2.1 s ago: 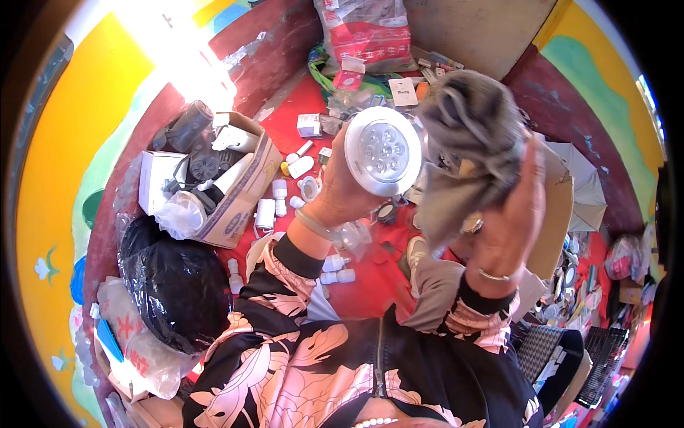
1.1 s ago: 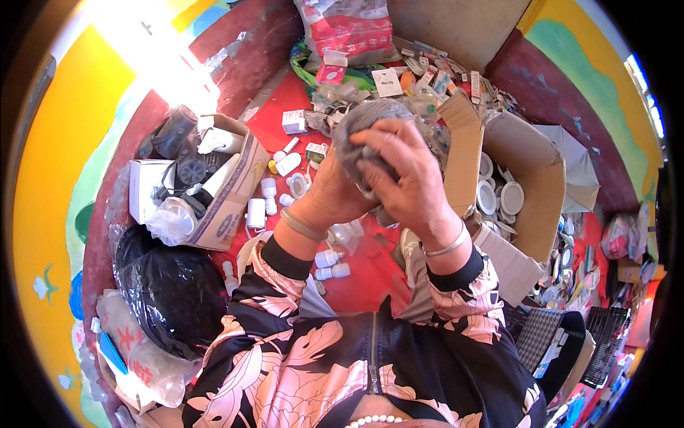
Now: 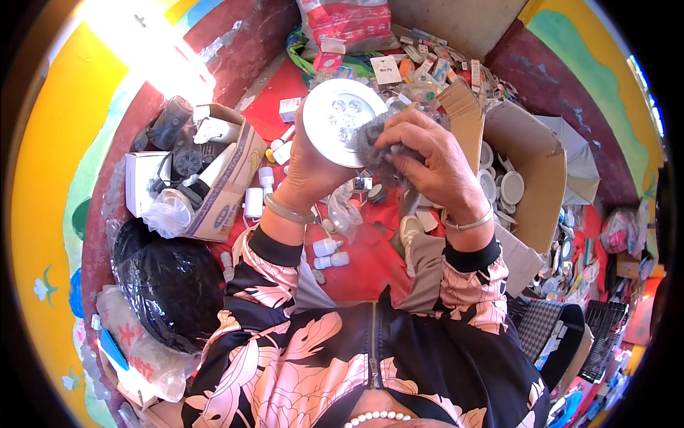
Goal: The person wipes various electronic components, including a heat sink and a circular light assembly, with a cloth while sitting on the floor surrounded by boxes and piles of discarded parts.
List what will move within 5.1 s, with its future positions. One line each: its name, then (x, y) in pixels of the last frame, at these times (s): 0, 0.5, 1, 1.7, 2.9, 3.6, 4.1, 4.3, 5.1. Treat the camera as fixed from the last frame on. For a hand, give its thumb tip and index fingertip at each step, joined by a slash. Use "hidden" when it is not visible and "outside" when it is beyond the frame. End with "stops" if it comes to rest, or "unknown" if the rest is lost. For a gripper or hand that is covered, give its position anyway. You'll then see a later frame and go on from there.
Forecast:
round silver LED downlight with finned heat sink: (345, 122) (354, 128) (380, 154) (352, 131) (331, 123) (342, 127) (347, 131) (347, 132) (342, 135)
grey cloth: (383, 148) (359, 156) (390, 130) (444, 120) (344, 121) (385, 137) (382, 148) (383, 146) (389, 147)
left hand: (376, 159)/(334, 99) (379, 149)/(355, 104) (407, 179)/(396, 129) (381, 176)/(346, 99) (295, 107)/(345, 101) (352, 134)/(364, 121) (374, 151)/(371, 129) (370, 152)/(348, 123) (326, 134)/(361, 133)
right hand: (395, 156)/(386, 143) (382, 169)/(369, 160) (397, 126)/(397, 107) (450, 124)/(448, 108) (360, 145)/(341, 118) (389, 129)/(383, 104) (383, 146)/(383, 121) (379, 144)/(380, 121) (394, 150)/(380, 118)

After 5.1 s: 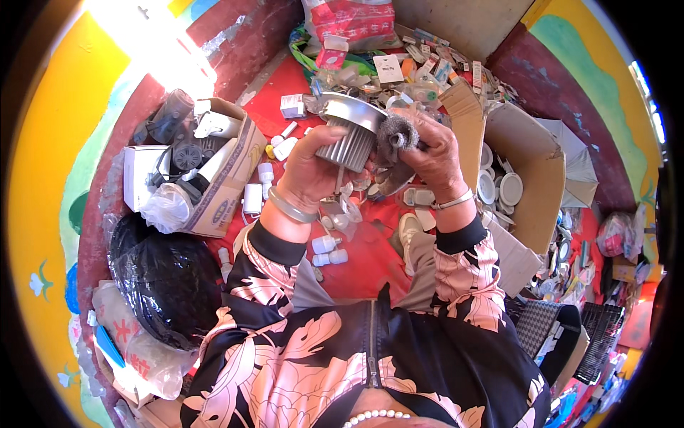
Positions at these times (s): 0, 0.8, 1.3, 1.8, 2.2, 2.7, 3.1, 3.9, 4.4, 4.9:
round silver LED downlight with finned heat sink: (349, 131) (354, 130) (350, 122) (352, 126) (359, 128) (390, 125) (395, 122) (369, 147) (371, 138) (373, 153)
grey cloth: (395, 144) (395, 146) (388, 137) (380, 139) (380, 152) (423, 122) (434, 118) (410, 132) (415, 123) (430, 114)
left hand: (333, 129)/(368, 129) (372, 144)/(378, 123) (371, 149)/(331, 120) (361, 149)/(328, 110) (358, 150)/(340, 112) (357, 116)/(345, 104) (363, 126)/(376, 110) (354, 137)/(358, 112) (345, 121)/(359, 106) (360, 136)/(367, 119)
right hand: (400, 148)/(388, 115) (393, 147)/(391, 120) (398, 136)/(388, 119) (385, 146)/(380, 131) (386, 142)/(384, 128) (422, 118)/(413, 101) (424, 119)/(417, 102) (405, 134)/(397, 119) (408, 129)/(398, 119) (442, 105)/(419, 95)

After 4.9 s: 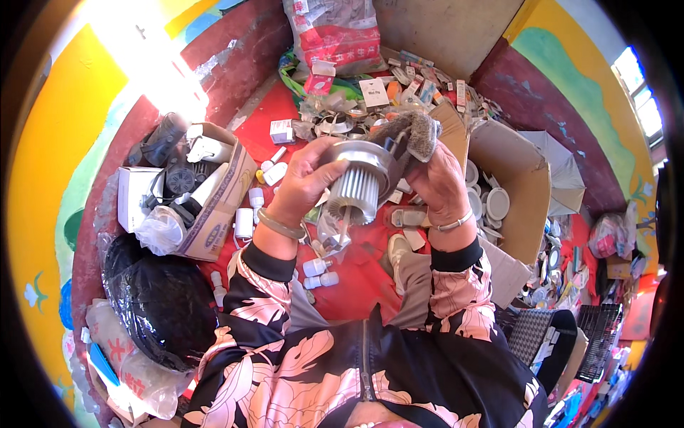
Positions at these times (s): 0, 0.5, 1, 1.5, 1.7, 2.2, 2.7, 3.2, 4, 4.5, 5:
round silver LED downlight with finned heat sink: (358, 179) (363, 194) (358, 198) (363, 190) (348, 175) (334, 166) (339, 177) (333, 184) (319, 156) (298, 132) (318, 133)
grey cloth: (411, 139) (395, 179) (394, 186) (416, 149) (424, 146) (438, 168) (387, 166) (374, 178) (362, 202) (395, 169) (348, 175)
left hand: (345, 163)/(352, 147) (366, 185)/(365, 169) (367, 193)/(367, 173) (356, 175)/(359, 158) (329, 155)/(339, 138) (306, 145)/(321, 132) (328, 158)/(336, 141) (322, 159)/(338, 144) (283, 135)/(298, 120) (261, 137)/(280, 121) (299, 140)/(320, 126)
right hand: (422, 130)/(401, 121) (388, 177)/(377, 165) (387, 184)/(380, 175) (422, 133)/(415, 119) (450, 119)/(425, 111) (465, 144)/(449, 133) (376, 161)/(374, 149) (372, 170)/(373, 157) (358, 175)/(349, 163) (399, 139)/(404, 134) (360, 164)/(370, 127)

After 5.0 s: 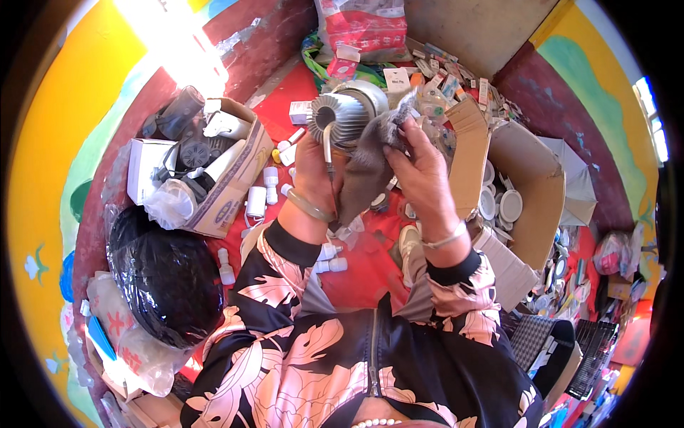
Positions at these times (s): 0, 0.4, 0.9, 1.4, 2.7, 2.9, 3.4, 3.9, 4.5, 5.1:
round silver LED downlight with finned heat sink: (346, 114) (373, 136) (379, 145) (359, 126) (366, 143) (350, 126) (340, 120) (378, 144) (387, 145) (387, 155)
grey cloth: (374, 160) (419, 132) (419, 140) (418, 134) (401, 152) (372, 176) (424, 150) (422, 183) (411, 132) (436, 184)
left hand: (326, 120)/(349, 108) (343, 120)/(359, 105) (356, 126)/(371, 113) (327, 112)/(351, 102) (346, 124)/(361, 112) (313, 116)/(327, 108) (300, 108)/(320, 97) (370, 136)/(368, 114) (381, 144)/(375, 118) (370, 133)/(377, 118)
right hand: (387, 150)/(400, 114) (416, 139)/(411, 123) (418, 131)/(406, 128) (425, 134)/(415, 122) (397, 151)/(391, 129) (368, 174)/(360, 161) (418, 134)/(425, 109) (420, 162)/(418, 151) (414, 144)/(413, 137) (448, 147)/(444, 138)

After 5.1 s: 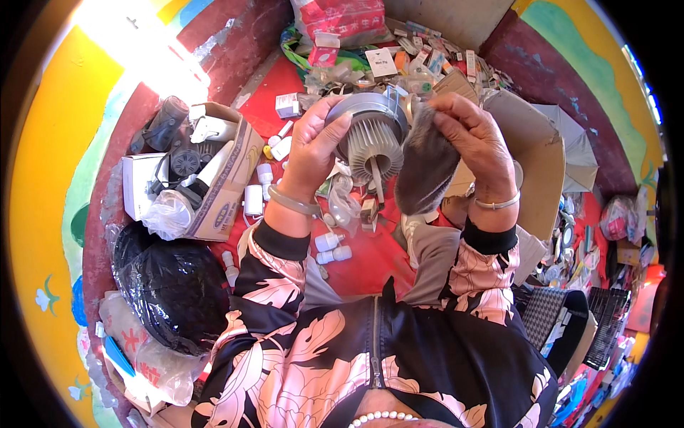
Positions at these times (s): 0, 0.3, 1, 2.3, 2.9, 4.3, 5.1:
round silver LED downlight with finned heat sink: (370, 136) (372, 146) (374, 144) (363, 139) (356, 132) (383, 153) (346, 110)
grey cloth: (425, 160) (418, 170) (396, 182) (403, 179) (387, 168) (414, 138) (423, 123)
left hand: (349, 115)/(356, 100) (363, 128)/(363, 113) (369, 133)/(364, 118) (346, 124)/(347, 103) (327, 117)/(329, 99) (383, 153)/(380, 139) (320, 99)/(336, 92)
right hand: (434, 121)/(428, 111) (406, 138)/(409, 126) (395, 139)/(390, 130) (392, 133)/(385, 121) (387, 131)/(370, 113) (407, 151)/(393, 109) (453, 93)/(458, 82)

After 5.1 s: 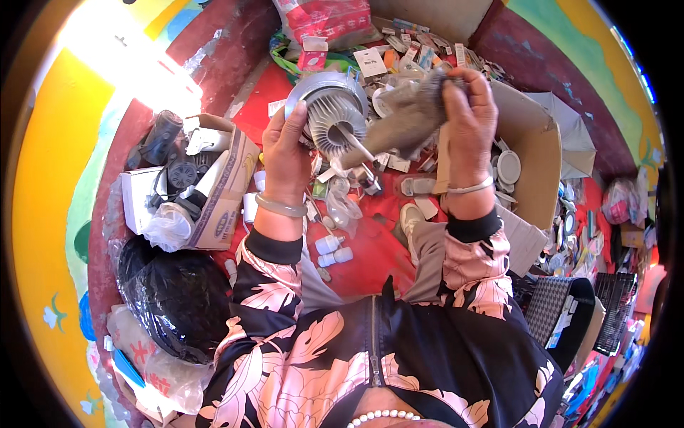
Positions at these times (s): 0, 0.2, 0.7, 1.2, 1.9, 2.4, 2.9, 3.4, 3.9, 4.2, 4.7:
round silver LED downlight with finned heat sink: (330, 113) (344, 117) (362, 140) (358, 137) (317, 114) (337, 126) (330, 123) (290, 106) (333, 108) (363, 137) (368, 140)
grey cloth: (408, 120) (421, 130) (395, 138) (392, 173) (379, 144) (383, 161) (370, 176) (354, 175) (376, 184) (405, 159) (438, 131)
left hand: (303, 105)/(319, 97) (309, 108)/(331, 95) (346, 125)/(355, 118) (339, 125)/(340, 119) (275, 107)/(297, 93) (305, 114)/(321, 101) (294, 112)/(315, 101) (261, 115)/(281, 91) (294, 112)/(315, 94) (333, 124)/(345, 111) (348, 133)/(350, 119)
right hand: (437, 87)/(441, 75) (420, 94)/(426, 82) (401, 137)/(385, 123) (400, 140)/(379, 122) (397, 115)/(394, 99) (379, 126)/(364, 108) (372, 131)/(363, 114) (364, 127)/(354, 121) (358, 133)/(365, 123) (387, 123)/(394, 114) (490, 79)/(490, 66)

